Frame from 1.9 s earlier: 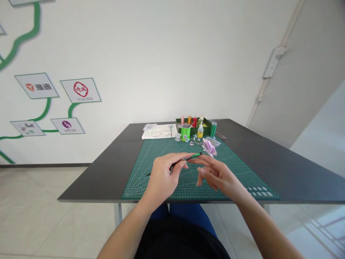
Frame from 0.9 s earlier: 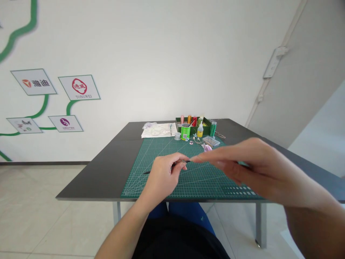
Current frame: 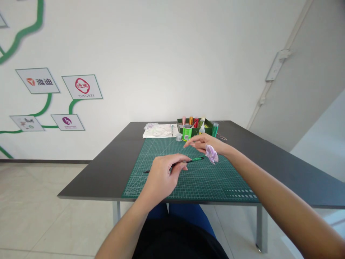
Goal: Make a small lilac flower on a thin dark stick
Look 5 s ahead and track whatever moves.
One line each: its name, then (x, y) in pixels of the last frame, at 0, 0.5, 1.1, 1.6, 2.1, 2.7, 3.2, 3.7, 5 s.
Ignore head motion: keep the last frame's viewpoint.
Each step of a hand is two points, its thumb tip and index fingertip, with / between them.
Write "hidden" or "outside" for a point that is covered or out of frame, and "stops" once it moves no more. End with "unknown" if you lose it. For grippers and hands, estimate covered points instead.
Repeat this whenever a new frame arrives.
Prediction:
lilac flower on a thin dark stick: (192, 160) (183, 152) (188, 157) (194, 161) (195, 163) (190, 161) (187, 162) (185, 161) (189, 163)
left hand: (184, 162)/(193, 162) (177, 156)/(183, 153) (180, 160)/(187, 158) (184, 163)/(193, 161) (186, 166)/(195, 162) (181, 164)/(190, 162) (177, 166)/(187, 161) (175, 166)/(184, 164) (179, 167)/(187, 164)
right hand: (190, 145)/(185, 148) (194, 176)/(187, 180) (195, 178)/(187, 179) (195, 179)/(187, 179) (196, 179)/(188, 180) (194, 175)/(187, 174) (209, 167)/(204, 166) (231, 164)/(232, 161) (207, 201)/(192, 194)

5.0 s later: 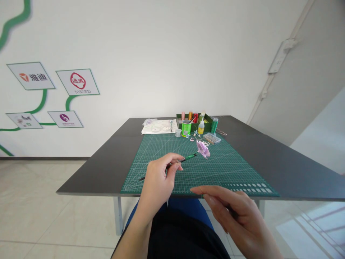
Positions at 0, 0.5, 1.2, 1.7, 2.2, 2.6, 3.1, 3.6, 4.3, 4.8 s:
lilac flower on a thin dark stick: (187, 158) (191, 163) (195, 167) (195, 166) (194, 166) (192, 163) (189, 161) (186, 159) stops
left hand: (177, 162)/(185, 160) (181, 165)/(189, 165) (183, 168)/(192, 168) (184, 168)/(192, 168) (184, 168)/(192, 167) (181, 165)/(189, 165) (179, 164)/(186, 163) (176, 163)/(184, 157) stops
right hand: (204, 197)/(190, 190) (219, 170)/(194, 171) (178, 112)/(174, 120) (177, 119)/(174, 125) (181, 131)/(178, 136) (185, 147)/(183, 152) (192, 168)/(189, 173) (201, 184)/(195, 191) (200, 190)/(192, 190) (214, 170)/(207, 170)

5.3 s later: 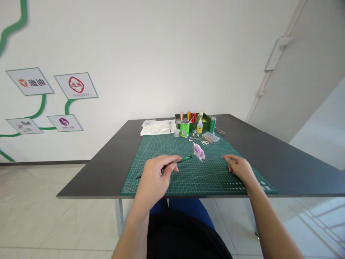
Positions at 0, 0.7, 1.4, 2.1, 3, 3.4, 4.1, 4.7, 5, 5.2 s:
right hand: (225, 158)/(222, 159) (225, 159)/(222, 160) (225, 159)/(220, 160) (224, 160)/(220, 159) (221, 159)/(218, 157) (189, 172)/(182, 160) (188, 178)/(177, 174) (193, 190)/(180, 189) (205, 184)/(187, 181) (212, 162)/(190, 161)

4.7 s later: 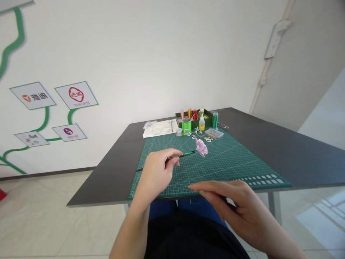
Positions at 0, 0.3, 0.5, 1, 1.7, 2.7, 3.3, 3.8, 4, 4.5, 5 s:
lilac flower on a thin dark stick: (185, 154) (186, 155) (188, 158) (193, 162) (193, 162) (188, 154) (184, 149) (183, 148) (183, 148) (181, 145) (184, 147)
left hand: (176, 157)/(184, 157) (177, 158)/(184, 160) (179, 160)/(186, 162) (183, 164)/(191, 167) (184, 163)/(191, 165) (177, 157)/(186, 159) (174, 152)/(182, 151) (173, 153)/(182, 147) (174, 153)/(182, 148) (171, 151)/(180, 146) (175, 151)/(183, 147)
right hand: (201, 191)/(187, 190) (213, 184)/(193, 183) (217, 161)/(195, 162) (188, 112)/(176, 109) (183, 121)/(176, 122) (189, 159)/(184, 160) (193, 174)/(187, 175) (196, 181)/(189, 183) (196, 183)/(189, 184) (205, 170)/(201, 167) (193, 165)/(188, 151)

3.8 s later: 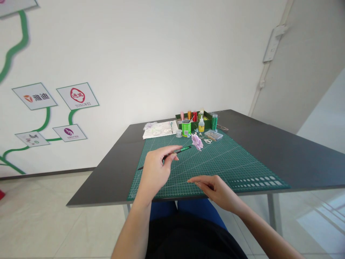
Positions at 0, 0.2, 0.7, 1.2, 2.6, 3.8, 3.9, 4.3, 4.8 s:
lilac flower on a thin dark stick: (183, 149) (183, 149) (181, 147) (184, 148) (182, 147) (192, 155) (192, 155) (191, 154) (190, 153)
left hand: (173, 154)/(181, 148) (173, 153)/(182, 149) (171, 152)/(179, 147) (175, 152)/(183, 148) (172, 152)/(181, 148) (182, 158)/(190, 158) stops
right hand: (195, 182)/(188, 184) (195, 184)/(188, 185) (204, 171)/(200, 168) (192, 166)/(188, 152) (192, 189)/(182, 179) (188, 118)/(176, 113) (183, 115)/(174, 111) (177, 113)/(173, 111) (179, 122)/(174, 121)

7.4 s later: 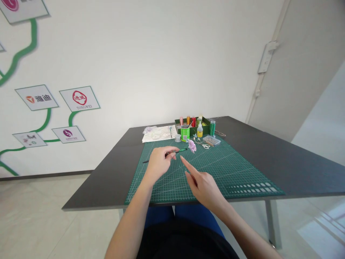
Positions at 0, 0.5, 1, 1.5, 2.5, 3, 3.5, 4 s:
lilac flower on a thin dark stick: (180, 150) (179, 151) (179, 151) (178, 151) (180, 153) (185, 157) (188, 159) (188, 159)
left hand: (173, 153)/(179, 151) (172, 154)/(178, 152) (172, 154)/(178, 151) (172, 154)/(178, 151) (174, 156)/(178, 156) (179, 159)/(183, 160) (181, 160)/(186, 162) (181, 160)/(186, 162)
right hand: (186, 174)/(181, 158) (190, 153)/(186, 172) (191, 161)/(189, 151) (181, 165)/(176, 159) (195, 186)/(181, 175) (191, 138)/(180, 136) (179, 121)/(175, 122) (182, 128)/(178, 129)

